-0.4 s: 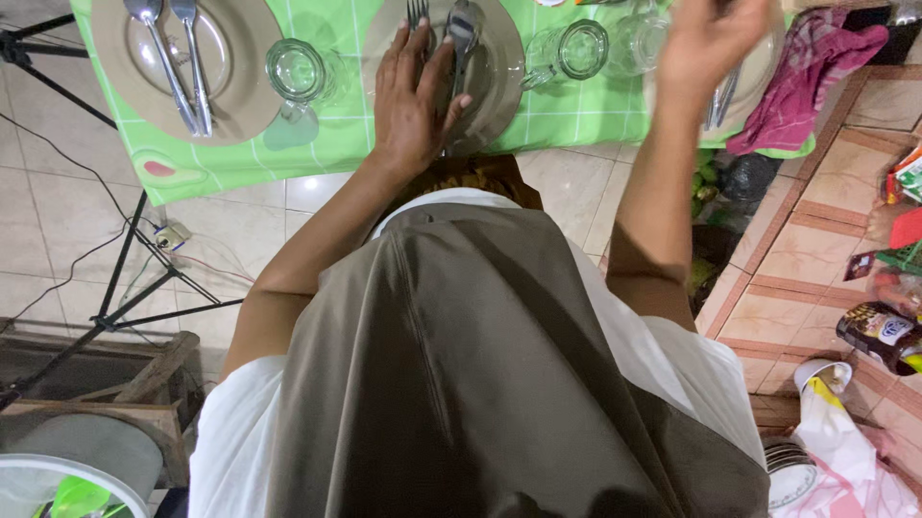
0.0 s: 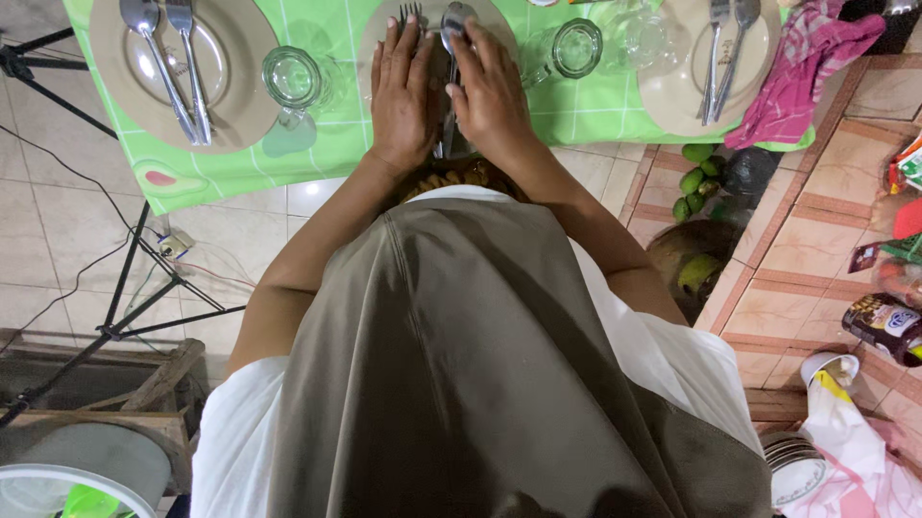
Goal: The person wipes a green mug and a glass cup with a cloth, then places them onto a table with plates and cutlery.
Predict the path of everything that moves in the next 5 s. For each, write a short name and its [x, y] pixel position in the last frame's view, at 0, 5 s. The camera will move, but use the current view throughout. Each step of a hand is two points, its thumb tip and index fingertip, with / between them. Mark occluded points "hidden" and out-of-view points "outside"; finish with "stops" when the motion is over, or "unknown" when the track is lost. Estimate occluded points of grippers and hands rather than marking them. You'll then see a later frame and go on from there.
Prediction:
left hand: [438, 78]/[428, 29] [470, 91]/[458, 41]
right hand: [452, 85]/[457, 34] [752, 9]/outside

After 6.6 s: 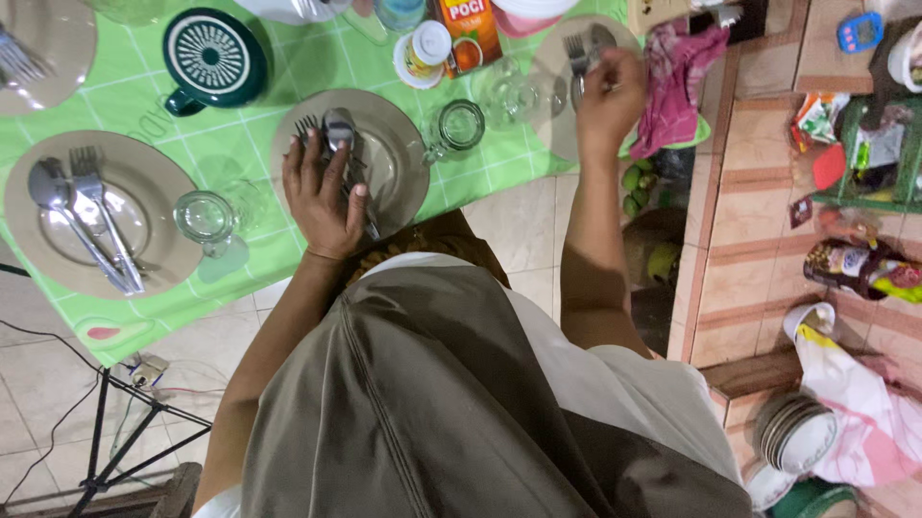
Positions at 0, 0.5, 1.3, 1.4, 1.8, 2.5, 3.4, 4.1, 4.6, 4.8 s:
left hand: [364, 179]/[346, 141] [362, 186]/[341, 146] [384, 196]/[359, 160] [383, 197]/[356, 160] [378, 196]/[346, 159] [361, 188]/[334, 150] [312, 185]/[299, 153] [312, 184]/[289, 153] [308, 181]/[285, 149] [309, 197]/[286, 165]
right hand: [599, 64]/[610, 45] [590, 106]/[591, 95] [599, 113]/[613, 111] [599, 114]/[612, 116] [598, 114]/[609, 119] [588, 115]/[601, 122] [458, 162]/[457, 156] [337, 188]/[314, 144] [334, 196]/[317, 150] [313, 187]/[298, 144]

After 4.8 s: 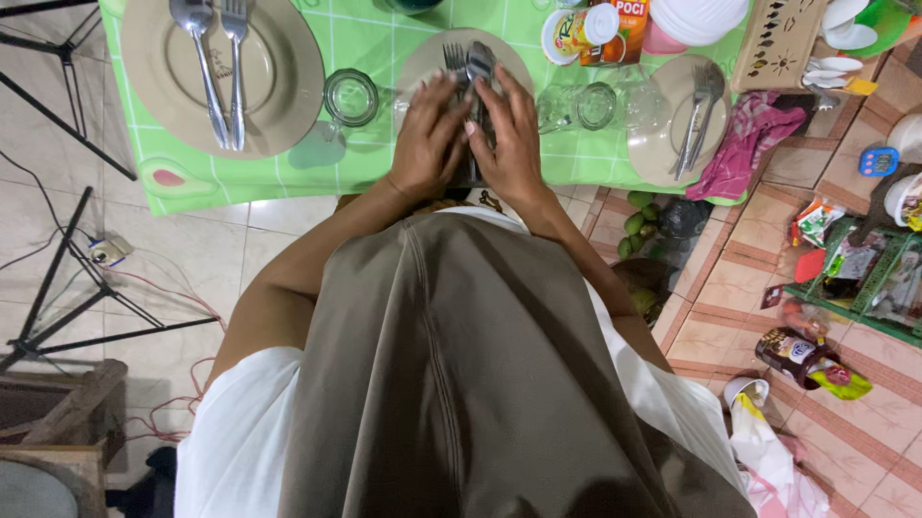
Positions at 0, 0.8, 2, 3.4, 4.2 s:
dark green mug: [411, 4] outside [500, 34] [493, 151] [514, 172]
left hand: [464, 131]/[467, 93] [401, 131]/[354, 68] [431, 87]/[414, 20] [441, 133]/[475, 143] [472, 147]/[487, 141]
right hand: [470, 123]/[480, 78] [415, 13]/outside [442, 57]/outside [464, 192]/[537, 116] [480, 208]/[554, 135]

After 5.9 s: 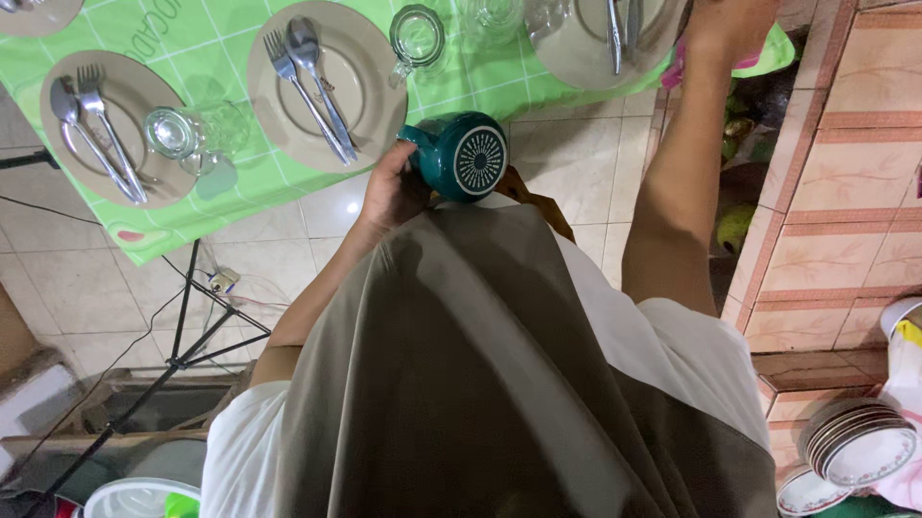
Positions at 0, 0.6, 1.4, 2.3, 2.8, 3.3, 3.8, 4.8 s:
dark green mug: [461, 155] [481, 140] [484, 160] [503, 143] [516, 150] [519, 155] [490, 173] [516, 140]
pink checked cloth: [689, 60] [635, 90] [528, 133] [579, 89] [552, 59] [554, 68] [519, 86] outside
left hand: [410, 143]/[430, 134] [438, 128]/[452, 120] [479, 170]/[489, 142] [494, 201]/[490, 158] [493, 209]/[483, 181] [491, 199]/[487, 185] [457, 191]/[480, 135] [465, 112]/[472, 121]
right hand: outside [655, 104]/[661, 77] [557, 137]/[547, 107] [576, 113]/[548, 96] [581, 127]/[549, 115] [567, 139]/[542, 123] [560, 126]/[532, 124] outside

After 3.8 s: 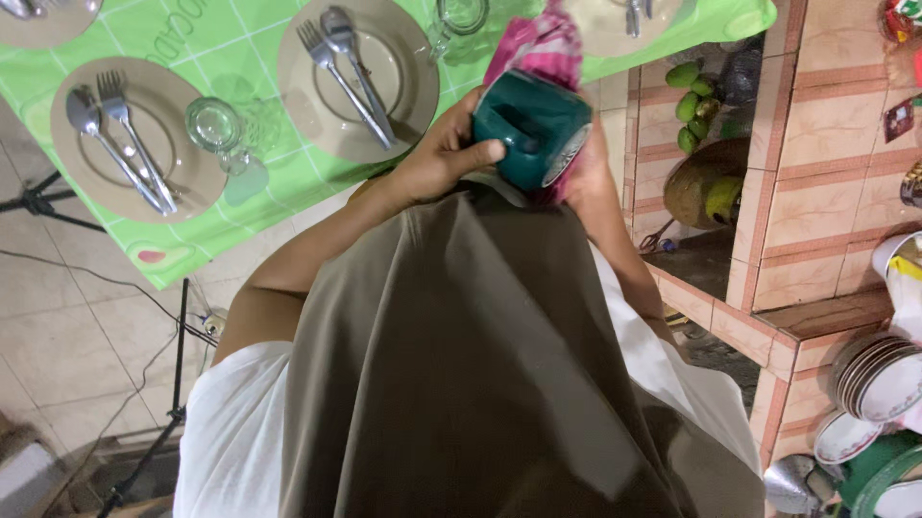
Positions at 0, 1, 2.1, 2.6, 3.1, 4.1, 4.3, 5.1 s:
dark green mug: [530, 129] [539, 108] [560, 86] [565, 110] [536, 74] [553, 71] [536, 100] [521, 87]
pink checked cloth: [539, 55] outside [585, 15] [575, 38] outside outside [549, 10] [581, 20]
left hand: [501, 149]/[515, 96] [489, 85]/[494, 95] [559, 114]/[560, 66] [547, 145]/[554, 79] [529, 134]/[512, 109] [554, 157]/[500, 67] [558, 175]/[502, 41] [531, 138]/[482, 40]
right hand: [575, 96]/[546, 97] outside [621, 36]/[628, 9] [607, 41]/[580, 24] [615, 56]/[579, 62] [632, 50]/[596, 37] [626, 39]/[589, 40] [585, 48]/[573, 20]

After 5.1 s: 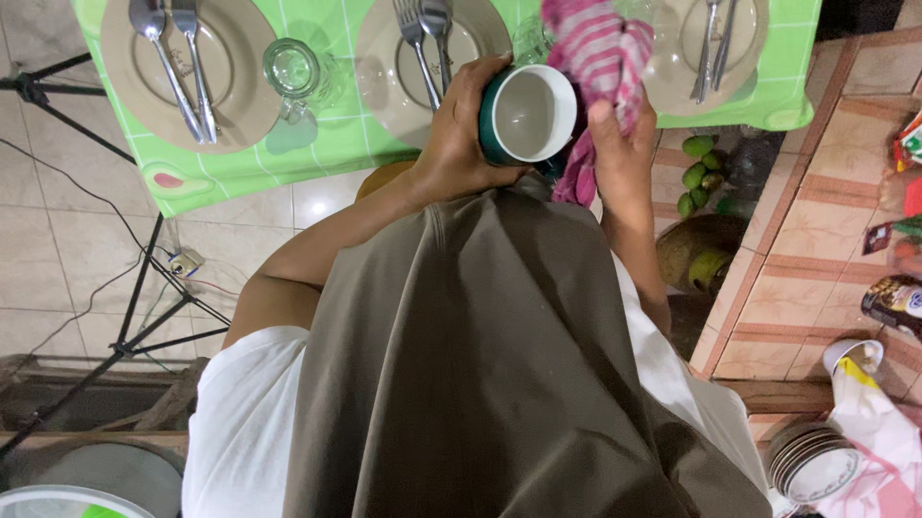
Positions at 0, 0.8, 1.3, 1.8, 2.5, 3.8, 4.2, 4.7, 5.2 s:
dark green mug: [527, 117] [532, 160] [516, 130] [532, 159] [526, 152] [511, 98] [537, 105] [503, 97] [461, 70]
pink checked cloth: [599, 72] [555, 77] [568, 132] [554, 81] [551, 87] [590, 112] [634, 106] [594, 95] [557, 94]
left hand: [525, 168]/[502, 61] [533, 197]/[524, 105] [532, 178]/[487, 73] [534, 215]/[510, 100] [535, 203]/[500, 95] [535, 152]/[488, 73] [541, 182]/[497, 59] [512, 167]/[447, 56] [472, 137]/[409, 39]
right hand: [597, 99]/[592, 70] [592, 83]/[555, 69] [571, 82]/[535, 70] [594, 105]/[552, 85] [587, 108]/[539, 97] [552, 154]/[574, 118] [593, 135]/[615, 97] [582, 128]/[588, 81] [555, 117]/[547, 77]

